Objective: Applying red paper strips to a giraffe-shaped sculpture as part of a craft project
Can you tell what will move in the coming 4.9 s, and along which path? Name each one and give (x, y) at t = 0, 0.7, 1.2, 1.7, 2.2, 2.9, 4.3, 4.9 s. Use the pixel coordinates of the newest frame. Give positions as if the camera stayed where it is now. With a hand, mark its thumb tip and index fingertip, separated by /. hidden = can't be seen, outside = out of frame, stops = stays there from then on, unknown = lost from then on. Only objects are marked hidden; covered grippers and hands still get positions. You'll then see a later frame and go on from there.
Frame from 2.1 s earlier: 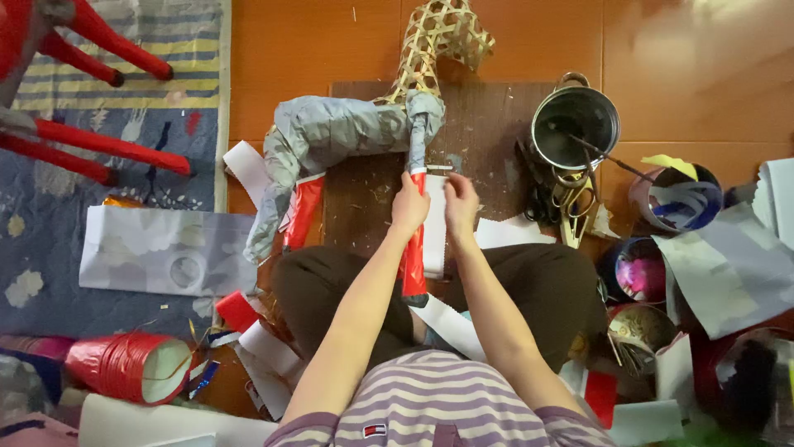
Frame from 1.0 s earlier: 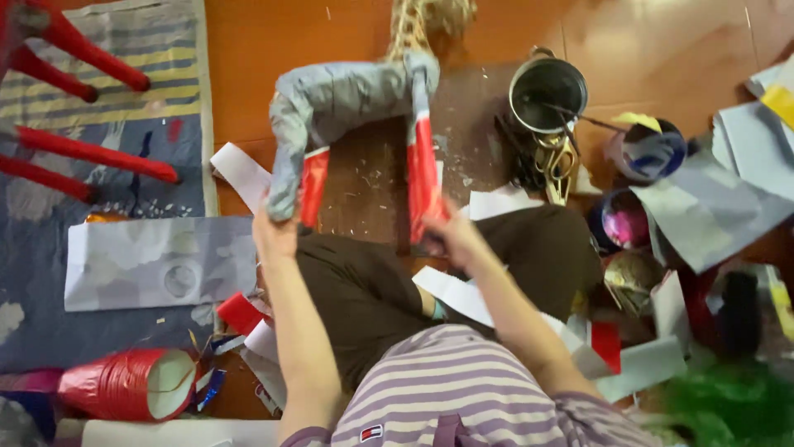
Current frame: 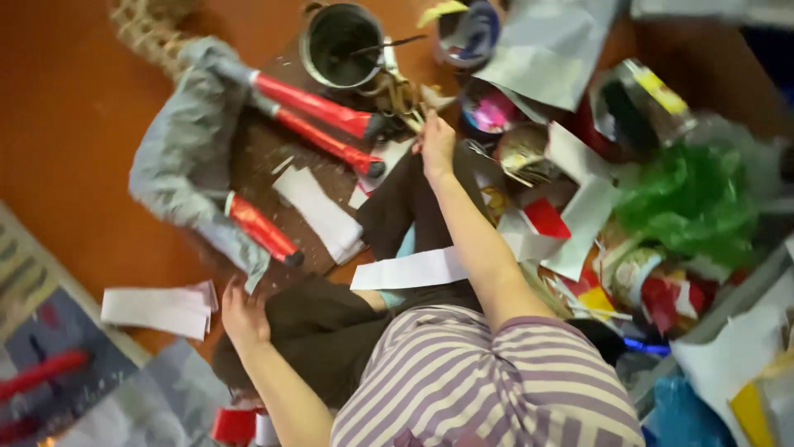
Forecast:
dark paper sheet: (630, 118) (630, 118) (613, 101) (607, 103) (606, 101) (674, 78) (301, 282) (285, 264)
left hand: (235, 284)/(232, 276) (246, 284)/(246, 277) (251, 275)/(250, 275) (264, 273)/(258, 273) (258, 276)/(256, 277) (265, 278)/(268, 280) (242, 302)/(256, 290) (249, 279)/(268, 267)
right hand: (431, 112)/(420, 126) (624, 130)/(624, 134) (621, 96)/(626, 89) (623, 89)/(621, 92) (634, 97)/(630, 98) (755, 37)/(748, 39) (300, 249)/(296, 239) (308, 276)/(251, 272)

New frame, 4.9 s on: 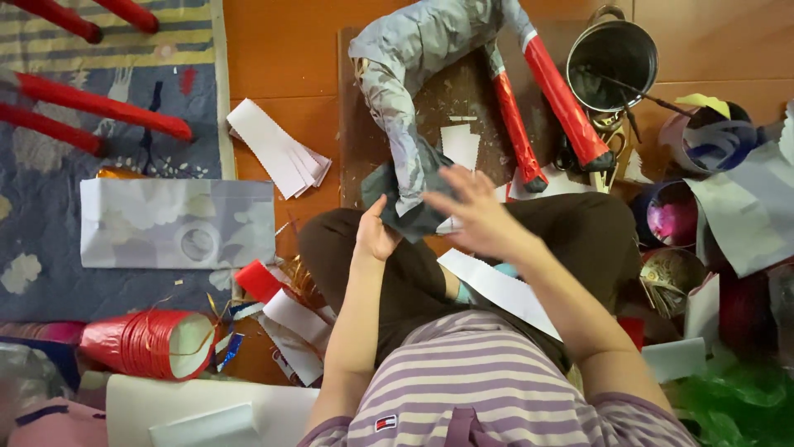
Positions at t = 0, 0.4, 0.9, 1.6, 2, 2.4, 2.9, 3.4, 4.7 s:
giraffe-shaped bamboo and paper sculpture: (428, 37) (428, 37) (428, 32) (430, 56) (433, 53) (429, 57) (425, 54) (423, 53) (436, 50)
dark paper sheet: (409, 199) (392, 185) (396, 178) (426, 188) (427, 193) (429, 200) (429, 198) (419, 195) (420, 200)
left hand: (387, 192)/(406, 193) (421, 196)/(410, 185) (420, 172)/(412, 166) (423, 177)/(380, 164) (427, 169)/(392, 152) (433, 171)/(396, 157) (428, 172)/(408, 163) (420, 163)/(408, 160) (428, 171)/(436, 171)
right hand: (450, 234)/(424, 197) (416, 169)/(414, 169) (404, 144)/(419, 122) (407, 167)/(422, 139) (409, 171)/(417, 144) (449, 154)/(445, 144) (432, 195)/(436, 192) (420, 203)/(426, 170) (468, 264)/(469, 247)

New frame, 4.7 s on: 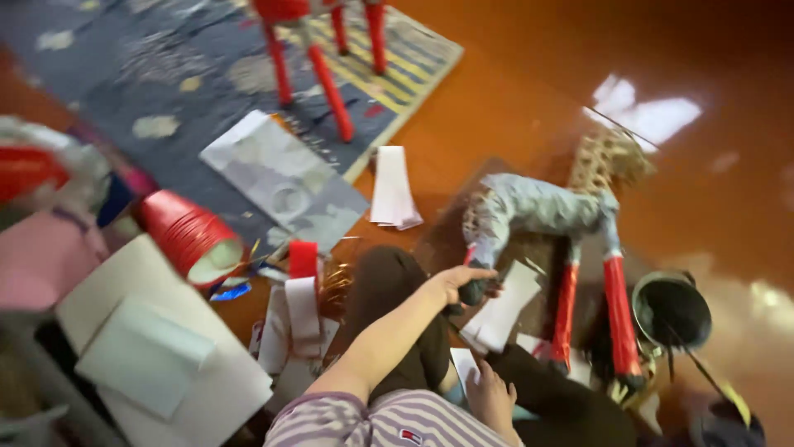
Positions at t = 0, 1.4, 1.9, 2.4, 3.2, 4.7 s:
dark paper sheet: (473, 292) (455, 281) (464, 276) (468, 279) (450, 291) (472, 306)
red paper strip with white backing: hidden (650, 392) outside (690, 436) (555, 374) (554, 319)
left hand: (496, 275)/(500, 280) (467, 260)/(468, 276) (473, 256)/(471, 267) (473, 245)/(477, 271) (453, 262)/(452, 269) (451, 273)/(459, 266)
right hand: (471, 373)/(479, 362) (716, 304)/(716, 307) (626, 289)/(622, 287) (673, 298)/(674, 276) (463, 289)/(470, 268) (502, 289)/(503, 287)

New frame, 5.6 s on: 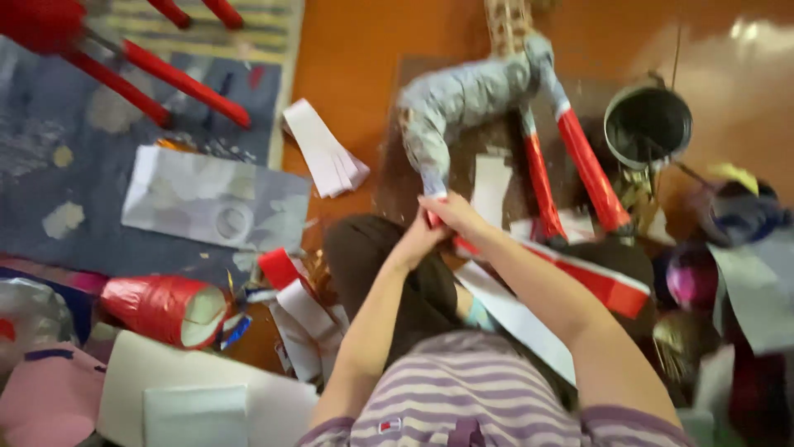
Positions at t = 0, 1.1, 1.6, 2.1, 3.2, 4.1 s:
giraffe-shaped bamboo and paper sculpture: (471, 93) (467, 102) (463, 108) stops
red paper strip with white backing: (558, 267) (483, 170) (519, 178) (519, 204) (398, 203) (465, 199)
left hand: (463, 232)/(446, 196) (501, 219)/(534, 177) (453, 204)/(461, 209) (461, 215)/(454, 215) (377, 187)/(338, 168) (462, 208)/(444, 194)
right hand: (416, 201)/(431, 224) (463, 232)/(468, 211) (487, 193)/(492, 186) unknown

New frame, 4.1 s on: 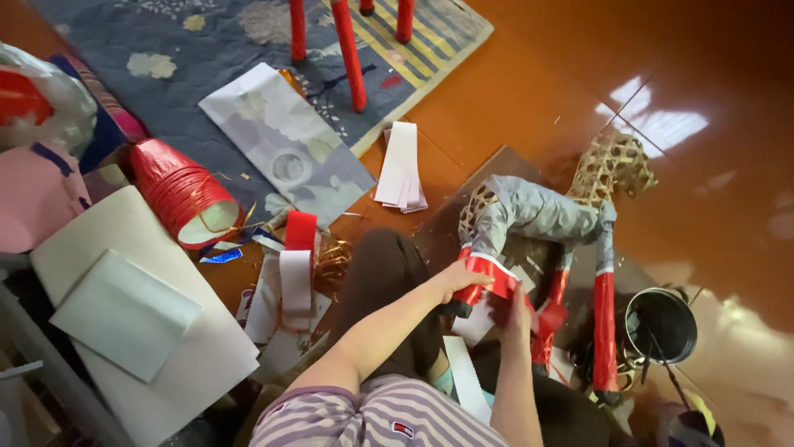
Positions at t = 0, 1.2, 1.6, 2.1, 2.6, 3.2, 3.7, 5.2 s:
giraffe-shaped bamboo and paper sculpture: (546, 215) (543, 210) (544, 213) (548, 211) (550, 209) (558, 213) (562, 219) (577, 94)
dark paper sheet: (457, 309) (457, 309) (457, 309) (457, 309) (457, 309) (457, 309) (457, 309) (502, 311)
red paper strip with white backing: (499, 279) (499, 255) (485, 270) (490, 263) (485, 259) (492, 250) (493, 252) (550, 213)
left hand: (498, 284)/(485, 264) (544, 280)/(547, 252) (493, 279)/(475, 253) (498, 276)/(475, 248) (507, 272)/(484, 243) (507, 243)/(512, 211) (497, 227)/(498, 215) (425, 247)/(452, 206)
right hand: (520, 279)/(508, 291) (476, 264)/(501, 249) (505, 261)/(502, 268) (512, 267)/(501, 283) (499, 232)/(479, 239) (515, 236)/(483, 245) (514, 248)/(486, 265) (531, 271)/(532, 245)

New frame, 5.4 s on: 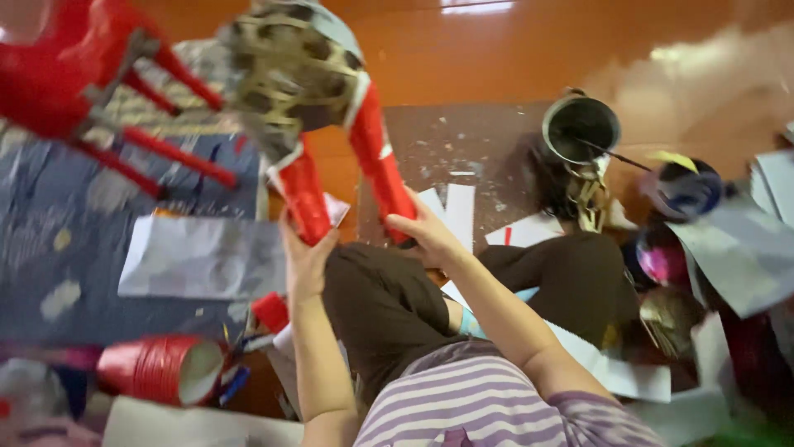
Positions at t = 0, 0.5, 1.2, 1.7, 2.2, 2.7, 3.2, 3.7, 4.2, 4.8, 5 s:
giraffe-shaped bamboo and paper sculpture: (295, 62) (314, 109) (309, 99) stops
long white paper strip: (564, 345) (564, 345) (564, 345) (460, 276) (480, 282) (470, 240) (501, 251) (512, 262) (530, 262) (515, 259) (524, 239)
left hand: (337, 227)/(288, 203) (340, 223)/(307, 208) (290, 236)/(317, 222) (437, 257)/(432, 251) (399, 226)/(394, 223) (366, 213)/(356, 208) (420, 233)/(420, 217) (493, 250)/(497, 243) (476, 251)/(484, 244) (467, 248)/(467, 248) (498, 223)/(496, 225)
right hand: (377, 216)/(392, 181) (387, 213)/(394, 190) (445, 249)/(445, 229) (462, 295)/(460, 265) (470, 288)/(469, 274) (515, 240)/(519, 241) (521, 236)/(519, 234) (498, 245)/(498, 244) (490, 254)/(493, 247) (544, 228)/(541, 224) (551, 200)/(538, 196)

